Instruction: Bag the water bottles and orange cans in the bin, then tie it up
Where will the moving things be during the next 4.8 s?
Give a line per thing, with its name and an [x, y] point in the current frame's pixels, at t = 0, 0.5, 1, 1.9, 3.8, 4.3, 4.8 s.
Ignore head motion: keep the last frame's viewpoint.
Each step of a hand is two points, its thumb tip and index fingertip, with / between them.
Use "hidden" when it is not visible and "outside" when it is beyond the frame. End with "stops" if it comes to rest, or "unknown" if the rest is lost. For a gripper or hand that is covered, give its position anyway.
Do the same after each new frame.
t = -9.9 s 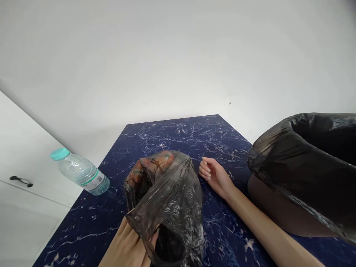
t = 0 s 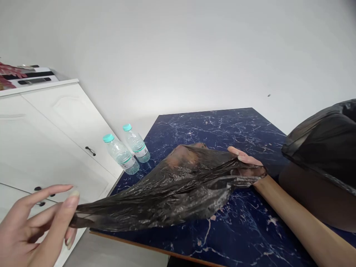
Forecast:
black plastic bag: [178, 189] [193, 200] [197, 195] [197, 198] hidden hidden [196, 203]
right hand: [236, 158]/[236, 155] [234, 166]/[236, 160] [236, 164]/[237, 158] [238, 162]/[237, 156] [225, 157]/[224, 158] [235, 149]/[236, 153] [224, 148]/[219, 145]

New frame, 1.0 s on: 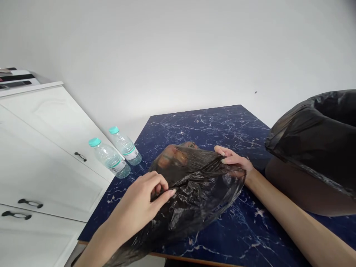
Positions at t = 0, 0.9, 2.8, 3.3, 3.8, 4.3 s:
black plastic bag: [186, 197] [184, 199] hidden hidden [187, 204] [182, 204]
left hand: [173, 189]/[165, 194] [168, 177]/[146, 186] unknown
right hand: [222, 162]/[224, 156] [224, 160]/[224, 154] [212, 156]/[212, 157] [222, 147]/[223, 151] [212, 147]/[207, 144] [207, 164]/[208, 163]

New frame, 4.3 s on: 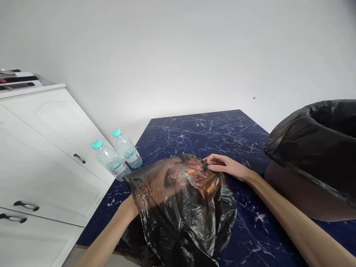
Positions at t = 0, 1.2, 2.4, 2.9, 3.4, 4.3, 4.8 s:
black plastic bag: [184, 208] [196, 195] hidden [191, 194] [193, 195] [197, 197] [198, 197]
orange soda can: [181, 177] [136, 181] [101, 194] [111, 189] [114, 185] stops
orange soda can: [209, 177] [209, 177] [209, 177] [209, 177] [209, 177] [209, 177] [211, 167]
left hand: [184, 183]/[181, 163] [124, 185]/[124, 168] [102, 191]/[89, 177] [116, 181]/[99, 170] [116, 191]/[107, 185] [198, 173]/[205, 163] [207, 175]/[207, 167]
right hand: [208, 168]/[209, 167] [229, 145]/[230, 147] unknown

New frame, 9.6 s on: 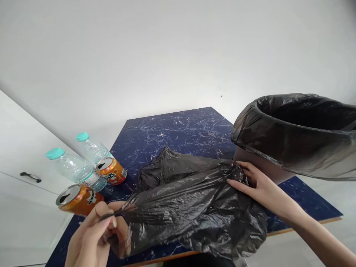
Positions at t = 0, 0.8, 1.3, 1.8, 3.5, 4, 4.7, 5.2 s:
black plastic bag: [192, 204] [207, 212] [210, 207] [207, 213] [187, 218] [182, 222] [197, 218] [193, 218]
left hand: [113, 211]/[116, 216] [154, 190]/[160, 190] [153, 198]/[155, 198] [172, 223]/[173, 222] [122, 261]/[136, 236] unknown
right hand: [228, 179]/[231, 165] [238, 178]/[239, 160] [257, 184]/[261, 163] [250, 191]/[251, 170] [254, 242]/[219, 217] [256, 222]/[239, 212] [246, 208]/[241, 188] [202, 228]/[194, 196]

